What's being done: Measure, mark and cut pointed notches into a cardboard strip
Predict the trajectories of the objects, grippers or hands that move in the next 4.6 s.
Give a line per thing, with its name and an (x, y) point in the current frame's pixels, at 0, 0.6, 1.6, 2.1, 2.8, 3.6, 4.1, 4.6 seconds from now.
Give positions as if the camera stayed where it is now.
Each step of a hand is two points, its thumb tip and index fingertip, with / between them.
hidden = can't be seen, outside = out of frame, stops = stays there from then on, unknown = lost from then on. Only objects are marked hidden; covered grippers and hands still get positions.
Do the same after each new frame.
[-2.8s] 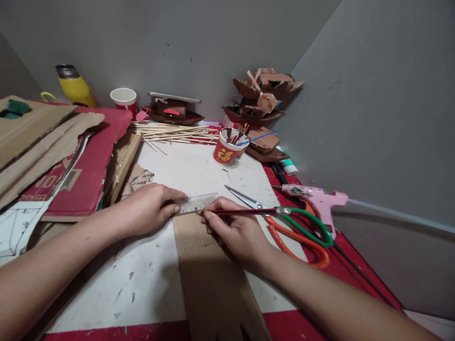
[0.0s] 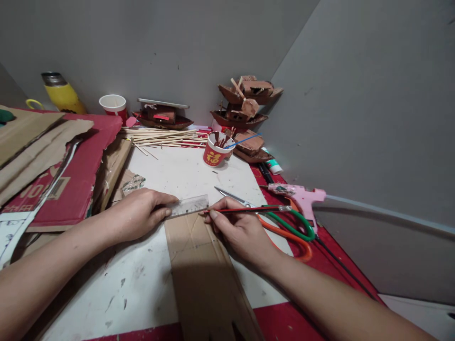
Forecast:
clear plastic ruler: (182, 207) (182, 206) (183, 207) (182, 207) (181, 208) (181, 208) (178, 208) (169, 182)
red pencil with eraser: (245, 209) (242, 212) (242, 214) (245, 235) (231, 265) (216, 261) (230, 261) (283, 238)
left hand: (168, 210)/(179, 204) (168, 209)/(178, 202) (170, 210)/(179, 204) (168, 211)/(178, 203) (167, 212)/(179, 205) (158, 218)/(180, 204) (157, 216)/(178, 203) (145, 202)/(155, 184)
right hand: (210, 213)/(210, 217) (209, 213)/(208, 219) (210, 213)/(208, 221) (208, 224)/(200, 223) (201, 245)/(186, 245) (198, 252)/(187, 253) (211, 247)/(194, 242) (250, 223)/(254, 211)

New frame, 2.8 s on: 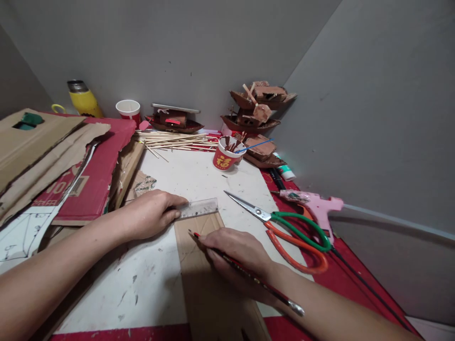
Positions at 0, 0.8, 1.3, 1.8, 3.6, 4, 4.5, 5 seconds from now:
clear plastic ruler: (191, 209) (192, 209) (189, 210) (182, 183) (168, 215) (165, 215) (162, 213) (159, 214)
red pencil with eraser: (242, 269) (226, 265) (241, 265) (299, 245) (253, 218) (261, 224) (260, 226) (269, 228)
left hand: (177, 213)/(188, 206) (169, 218)/(190, 206) (168, 216)/(188, 205) (160, 202)/(169, 185) (154, 218)/(162, 213) (150, 218)/(158, 215) (149, 218)/(156, 217) (146, 217)/(156, 213)
right hand: (211, 247)/(197, 246) (208, 254)/(197, 255) (222, 250)/(206, 244) (263, 227)/(269, 216) (223, 215)/(224, 221) (226, 216)/(219, 219) (225, 217)/(215, 216) (227, 220)/(215, 221)

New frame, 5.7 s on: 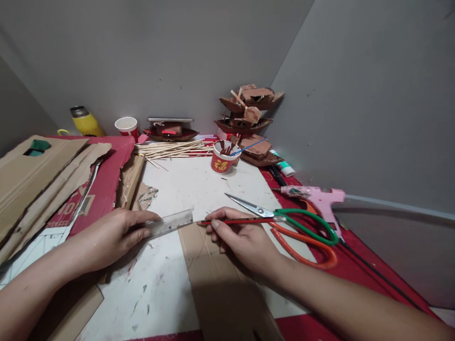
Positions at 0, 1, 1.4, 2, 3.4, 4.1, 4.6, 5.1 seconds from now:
red pencil with eraser: (242, 221) (239, 225) (237, 226) (235, 226) (235, 224) (235, 226) (236, 226) (287, 213)
left hand: (152, 229)/(162, 225) (151, 228)/(158, 225) (151, 229)/(158, 226) (152, 229)/(159, 226) (153, 229)/(161, 224) (154, 228)/(161, 223) (154, 228)/(161, 225) (159, 234)/(169, 228)
right hand: (210, 222)/(206, 224) (209, 225)/(203, 226) (208, 225)/(201, 227) (208, 225)/(201, 228) (207, 226)/(201, 231) (207, 226)/(200, 230) (207, 227)/(201, 231) (238, 213)/(234, 214)

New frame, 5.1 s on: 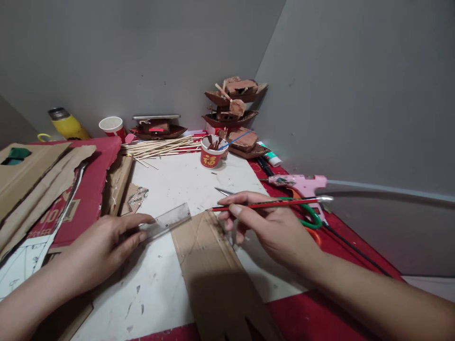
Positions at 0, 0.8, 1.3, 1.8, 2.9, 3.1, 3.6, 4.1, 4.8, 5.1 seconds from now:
clear plastic ruler: (163, 224) (200, 237) (200, 236) (199, 238) (197, 237) (197, 237) (197, 237) (195, 237) (201, 235) (202, 234)
red pencil with eraser: (269, 204) (297, 224) (296, 226) (292, 253) (260, 256) (262, 257) (262, 260) (270, 251) (305, 235) (295, 233)
left hand: (148, 236)/(159, 228) (184, 245)/(194, 235) (184, 247)/(192, 234) (183, 245)/(195, 234) (183, 244)/(195, 232) (183, 243)/(195, 232) (183, 243)/(194, 231) (182, 244)/(194, 232) (186, 247)/(195, 234) (188, 247)/(197, 234)
right hand: (223, 207)/(220, 209) (250, 223)/(243, 220) (250, 223)/(243, 226) (245, 244)/(231, 248) (224, 250)/(213, 252) (224, 251)/(212, 252) (225, 252)/(214, 254) (231, 246)/(217, 246) (255, 223)/(247, 227) (253, 225)/(244, 228)

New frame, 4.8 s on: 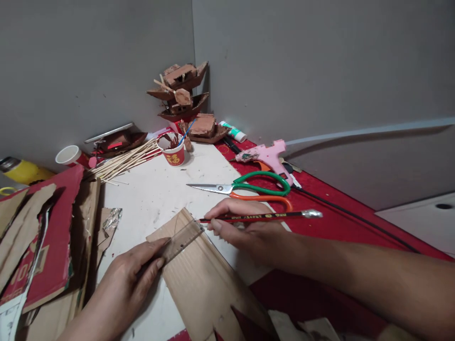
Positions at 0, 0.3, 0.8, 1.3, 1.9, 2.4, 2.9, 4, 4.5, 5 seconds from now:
red pencil with eraser: (257, 217) (253, 217) (237, 226) (245, 210) (244, 211) (244, 211) (237, 226) (233, 235) stops
right hand: (213, 220)/(207, 225) (213, 221)/(207, 226) (212, 237)/(210, 241) (211, 224)/(211, 225) (211, 225)/(212, 228) (212, 226)/(210, 228) (210, 237)/(210, 242) (205, 242)/(201, 250) stops

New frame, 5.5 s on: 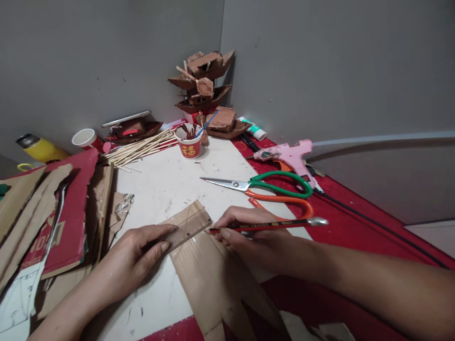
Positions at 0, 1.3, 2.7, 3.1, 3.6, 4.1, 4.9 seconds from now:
clear plastic ruler: (184, 232) (160, 253) (154, 256) (156, 256) (153, 245) stops
red pencil with eraser: (264, 225) (265, 225) (232, 244) (231, 249) stops
left hand: (168, 243)/(179, 230) (140, 270)/(153, 249) (140, 269)/(153, 252) (140, 270)/(153, 253) (136, 265)/(150, 246) (139, 261)/(151, 244) (141, 260)/(152, 245)
right hand: (222, 230)/(218, 239) (221, 228)/(214, 234) (201, 249)/(195, 255) stops

